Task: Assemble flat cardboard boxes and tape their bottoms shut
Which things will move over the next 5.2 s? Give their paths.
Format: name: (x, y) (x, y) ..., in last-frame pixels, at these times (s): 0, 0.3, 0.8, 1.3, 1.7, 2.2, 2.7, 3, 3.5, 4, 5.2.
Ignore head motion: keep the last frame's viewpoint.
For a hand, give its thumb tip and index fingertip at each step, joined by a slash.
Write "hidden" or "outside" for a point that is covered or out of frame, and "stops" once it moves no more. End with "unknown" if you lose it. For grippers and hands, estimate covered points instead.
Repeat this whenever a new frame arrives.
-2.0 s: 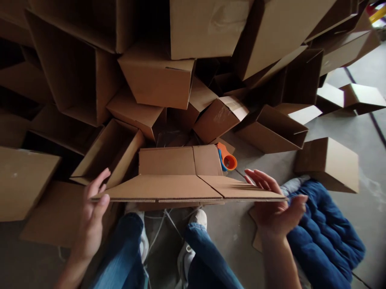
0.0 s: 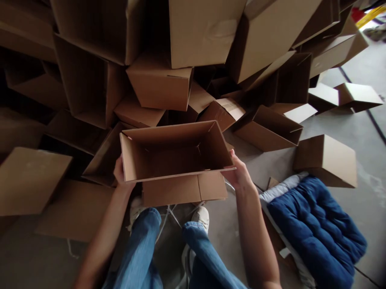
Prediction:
right hand: (228, 147)/(211, 140) (217, 150)/(208, 137) (199, 154)/(205, 129) (208, 150)/(219, 125) (187, 173)/(198, 162) (183, 166)/(205, 171) (180, 151)/(187, 142) (177, 150)/(187, 116) (173, 166)/(163, 125) (179, 168)/(173, 144) (173, 161)/(172, 147)

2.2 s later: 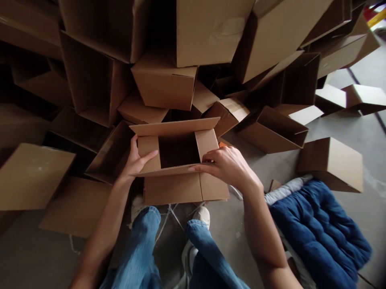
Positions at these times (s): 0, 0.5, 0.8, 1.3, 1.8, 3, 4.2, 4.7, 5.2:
orange and blue tape dispenser: (224, 146) (224, 146) (224, 146) (224, 146) (224, 146) (224, 146) (234, 160) (237, 151) (217, 150)
long brown cardboard box: (178, 150) (178, 151) (177, 151) (176, 150) (178, 152) (178, 154) (184, 155) stops
left hand: (158, 150)/(143, 133) (137, 145)/(141, 133) (153, 154)/(140, 132) (151, 154)/(139, 133) (152, 157)/(141, 133) (149, 151)/(141, 134) (154, 152)/(143, 132) stops
right hand: (187, 166)/(209, 172) (183, 151)/(191, 142) (181, 150)/(192, 116) (176, 166)/(167, 124) (183, 167)/(177, 144) (177, 161)/(176, 147) (224, 163)/(222, 162) (240, 150)/(236, 158) unknown

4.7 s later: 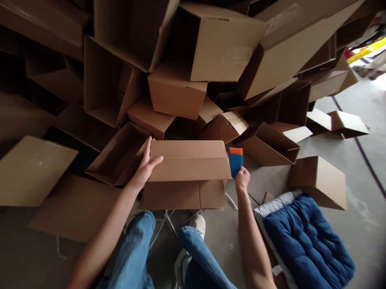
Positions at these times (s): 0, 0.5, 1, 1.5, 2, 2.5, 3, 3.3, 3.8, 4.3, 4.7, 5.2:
orange and blue tape dispenser: (236, 161) (221, 159) (179, 154) (175, 157) (173, 159) (174, 160) (173, 161) (173, 161) (172, 161) (169, 158) (174, 159) (188, 153)
left hand: (162, 155)/(151, 135) (161, 156)/(151, 135) (155, 156)/(147, 140) (156, 156)/(164, 170) (159, 157)/(160, 170) (161, 157)/(159, 169) (161, 158)/(159, 172) (160, 158)/(167, 170) (161, 158)/(160, 173) (154, 154)/(151, 167) (141, 151)/(136, 168) (116, 158)/(109, 172)

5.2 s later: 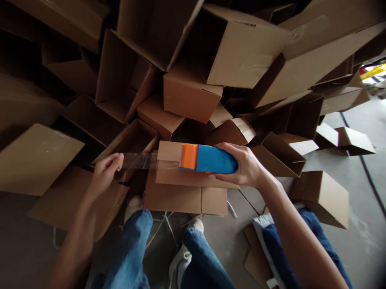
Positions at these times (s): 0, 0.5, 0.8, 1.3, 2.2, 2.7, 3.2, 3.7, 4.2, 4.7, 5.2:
orange and blue tape dispenser: (207, 159) (203, 156) (203, 156) (203, 156) (203, 157) (200, 157) (249, 158) (295, 165) (267, 168) (253, 167) (249, 164)
left hand: (125, 155)/(117, 168) (139, 159)/(127, 167) (146, 159)/(136, 166) (156, 160)/(150, 166) (151, 153)/(153, 149) (165, 135)/(165, 133) (162, 132)/(162, 139) (163, 133)/(161, 139) (168, 135)/(165, 140) stops
right hand: (207, 176)/(210, 151) (203, 174)/(207, 149) (202, 173)/(207, 150) (203, 173)/(206, 149) (203, 174)/(207, 149) (200, 175)/(198, 141) (254, 172)/(239, 144) (298, 178)/(282, 149) (275, 177)/(260, 154) (255, 174)/(243, 155) (254, 172)/(240, 153)

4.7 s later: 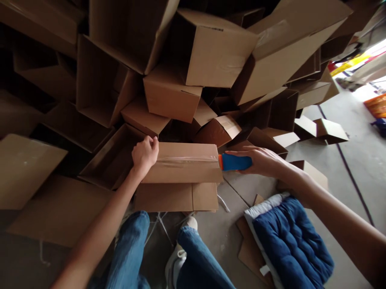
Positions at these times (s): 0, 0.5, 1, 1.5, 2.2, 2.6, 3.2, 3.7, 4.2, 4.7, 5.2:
orange and blue tape dispenser: (235, 162) (231, 160) (228, 155) (227, 156) (229, 159) (230, 158) (232, 178) (211, 178) (219, 180) stops
long brown cardboard box: (182, 162) (182, 161) (184, 161) (183, 161) (183, 162) (185, 163) (183, 166) (167, 175) (169, 185) (171, 182) (171, 181)
left hand: (154, 138)/(153, 144) (155, 137)/(152, 144) (155, 137)/(152, 145) (155, 138)/(152, 144) (155, 138)/(152, 145) (155, 138)/(152, 144) (152, 140)/(149, 150) (126, 146)/(130, 155) (129, 152)/(130, 149) (150, 174)/(142, 169) (149, 173)/(141, 168)
right hand: (237, 168)/(226, 151) (235, 166)/(223, 150) (236, 160)/(225, 151) (234, 162)/(230, 154) (233, 164)/(226, 151) (231, 164)/(224, 150) (234, 184)/(237, 172) (216, 183)/(213, 171) (202, 183)/(208, 164) (197, 178)/(201, 168) (196, 177)/(202, 171)

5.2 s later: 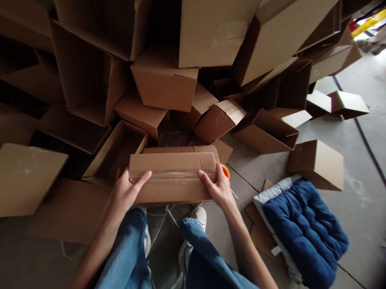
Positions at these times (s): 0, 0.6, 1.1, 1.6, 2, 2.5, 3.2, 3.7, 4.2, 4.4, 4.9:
left hand: (150, 170)/(143, 165) (191, 146)/(195, 136) (189, 144)/(187, 130) (194, 157)/(187, 138) (148, 158)/(122, 131) (177, 172)/(138, 143) (176, 168)/(144, 141) (161, 170)/(136, 157) (158, 171)/(142, 161) (156, 172)/(144, 162) (146, 174)/(143, 162)
right hand: (200, 170)/(205, 163) (200, 171)/(206, 160) (200, 171)/(207, 160) (200, 171)/(207, 158) (201, 171)/(207, 158) (189, 168)/(226, 146) (187, 164)/(214, 143) (189, 165)/(223, 143) (188, 168)/(223, 144) (188, 169)/(217, 147) (198, 169)/(211, 149)

